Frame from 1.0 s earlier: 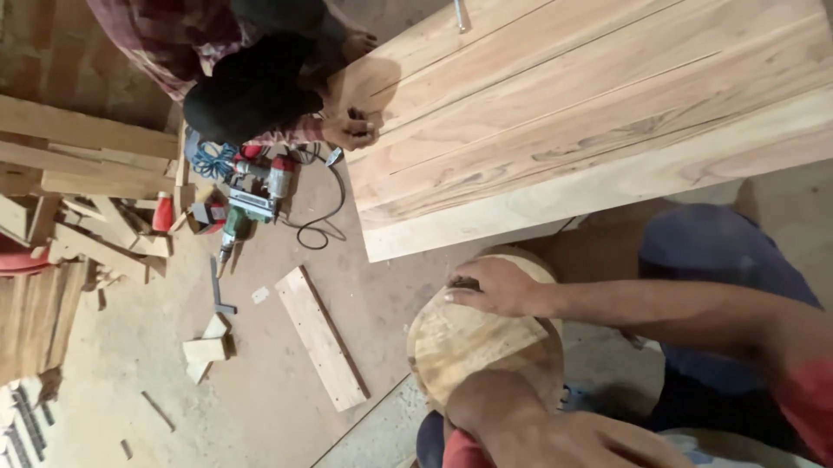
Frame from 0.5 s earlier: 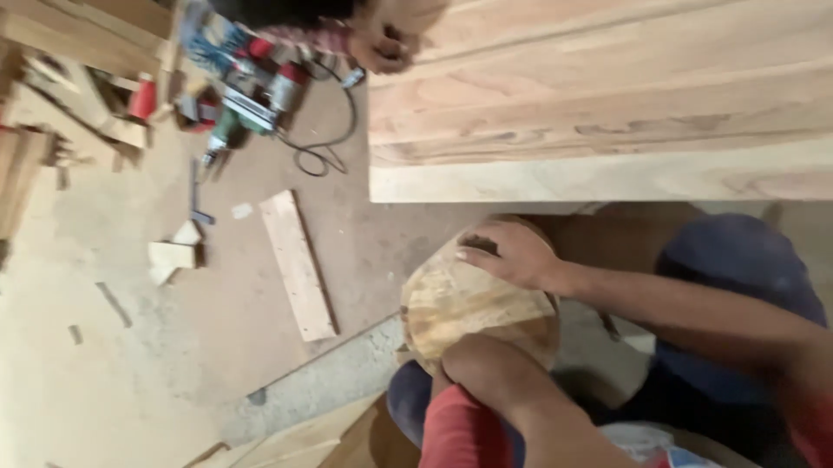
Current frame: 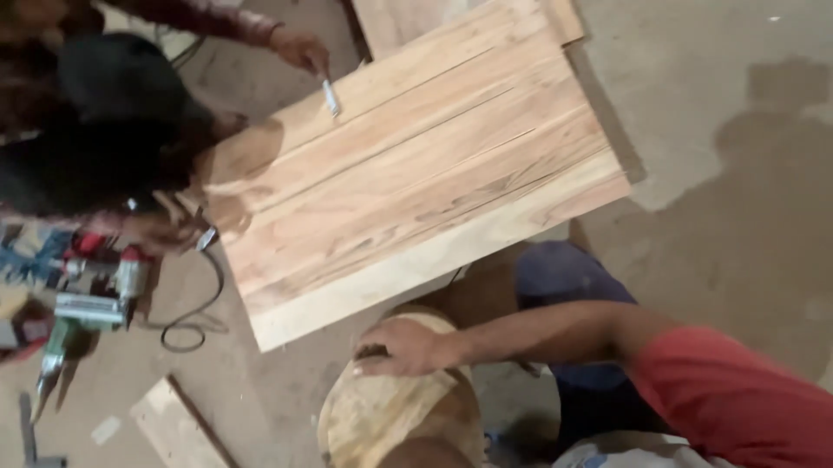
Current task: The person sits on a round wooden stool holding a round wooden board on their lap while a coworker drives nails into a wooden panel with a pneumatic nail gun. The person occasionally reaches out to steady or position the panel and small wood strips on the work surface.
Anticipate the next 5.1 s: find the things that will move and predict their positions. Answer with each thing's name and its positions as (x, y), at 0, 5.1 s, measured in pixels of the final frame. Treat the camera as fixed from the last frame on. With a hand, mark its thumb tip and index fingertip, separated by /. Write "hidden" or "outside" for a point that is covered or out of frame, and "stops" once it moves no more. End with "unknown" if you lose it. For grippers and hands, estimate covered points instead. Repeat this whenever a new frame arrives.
left hand: (541, 448)/outside (565, 289)/(585, 286)
right hand: (362, 374)/(363, 356) (401, 314)/(398, 304)

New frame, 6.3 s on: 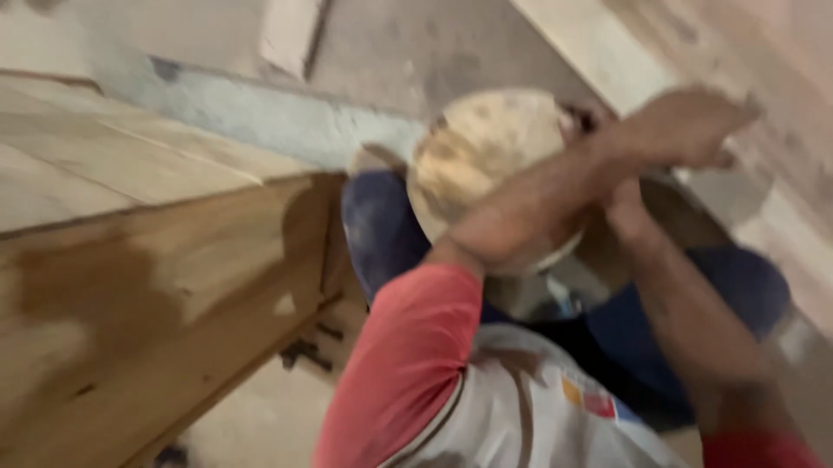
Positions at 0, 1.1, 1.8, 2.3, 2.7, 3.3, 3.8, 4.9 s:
left hand: (731, 158)/(755, 106) (763, 98)/(771, 56) (761, 100)/(761, 59) (760, 102)/(757, 61) (755, 102)/(754, 62) (754, 105)/(752, 66) (750, 108)/(752, 69) (764, 107)/(764, 66)
right hand: (569, 124)/(570, 110) (563, 78)/(563, 53) (571, 76)/(575, 57) (572, 74)/(574, 59) (567, 77)/(571, 60) (564, 77)/(568, 62) (565, 74)/(564, 61) (571, 77)/(574, 60)

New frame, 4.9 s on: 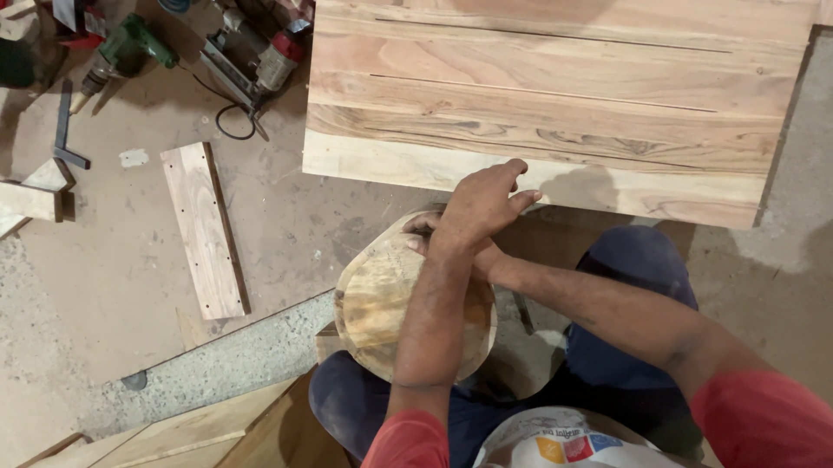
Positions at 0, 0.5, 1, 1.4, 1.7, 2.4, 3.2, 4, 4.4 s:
left hand: (538, 195)/(522, 171) (551, 180)/(537, 149) (548, 183)/(531, 155) (546, 179)/(531, 149) (548, 178)/(532, 146) (550, 177)/(532, 148) (550, 173)/(534, 144) stops
right hand: (411, 248)/(409, 233) (401, 269)/(396, 255) (423, 236)/(420, 224) (419, 238)/(416, 225) (419, 235)/(416, 223) (418, 236)/(415, 224) (422, 228)/(418, 214) stops

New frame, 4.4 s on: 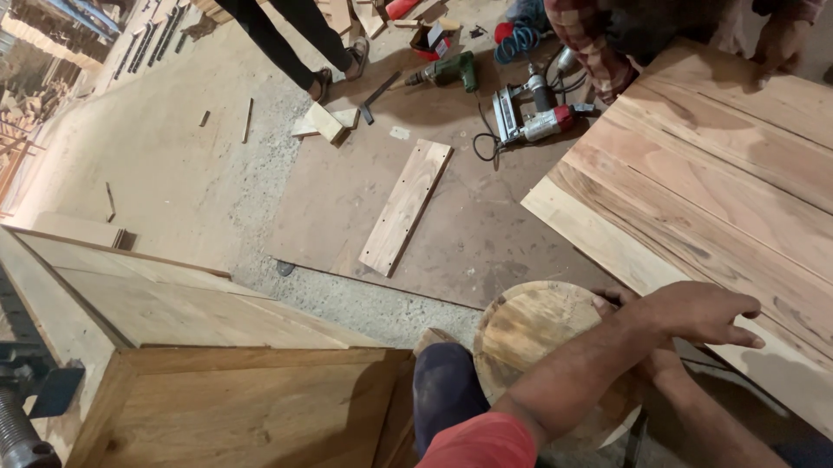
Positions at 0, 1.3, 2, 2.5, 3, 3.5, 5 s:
left hand: (758, 347)/(749, 318) (758, 348)/(752, 315) (758, 343)/(753, 311) (760, 343)/(753, 311) (755, 344)/(747, 313) (753, 349)/(745, 318) (737, 356)/(728, 328)

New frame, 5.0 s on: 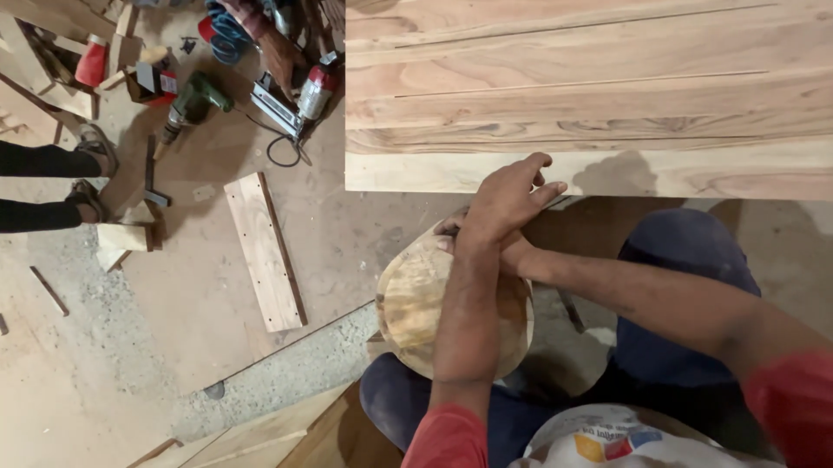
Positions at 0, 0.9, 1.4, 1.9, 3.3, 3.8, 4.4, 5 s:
right hand: (444, 246)/(441, 231) (448, 245)/(447, 229) (441, 251)/(438, 236) (434, 257)/(431, 241) stops

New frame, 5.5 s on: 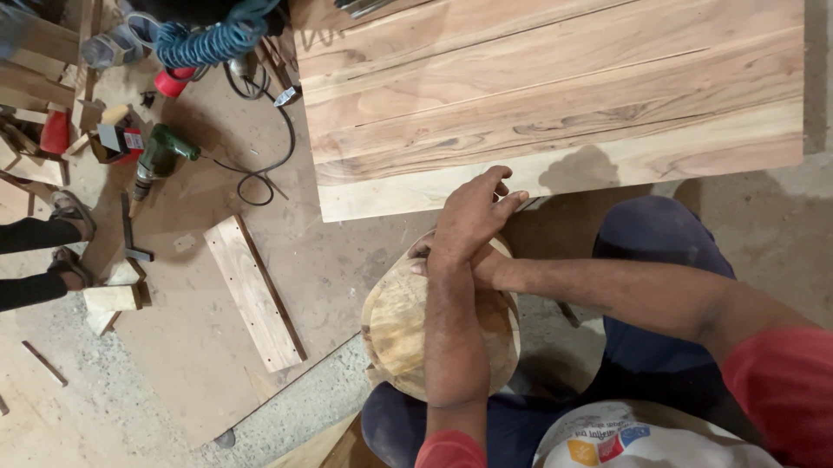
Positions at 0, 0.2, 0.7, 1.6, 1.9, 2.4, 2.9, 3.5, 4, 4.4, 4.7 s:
left hand: (525, 195)/(507, 173) (526, 196)/(507, 173) (526, 195)/(507, 173) (523, 193)/(505, 171) (522, 191)/(504, 168) (521, 189)/(503, 168) (525, 190)/(507, 169) (540, 184)/(520, 163) (550, 167)/(535, 141) stops
right hand: (412, 274)/(411, 257) (412, 274)/(411, 258) (412, 274)/(412, 258) (411, 273)/(410, 256) (414, 273)/(412, 257) (420, 267)/(415, 251) (422, 267)/(417, 256) (432, 258)/(427, 250) (440, 242)/(433, 231) stops

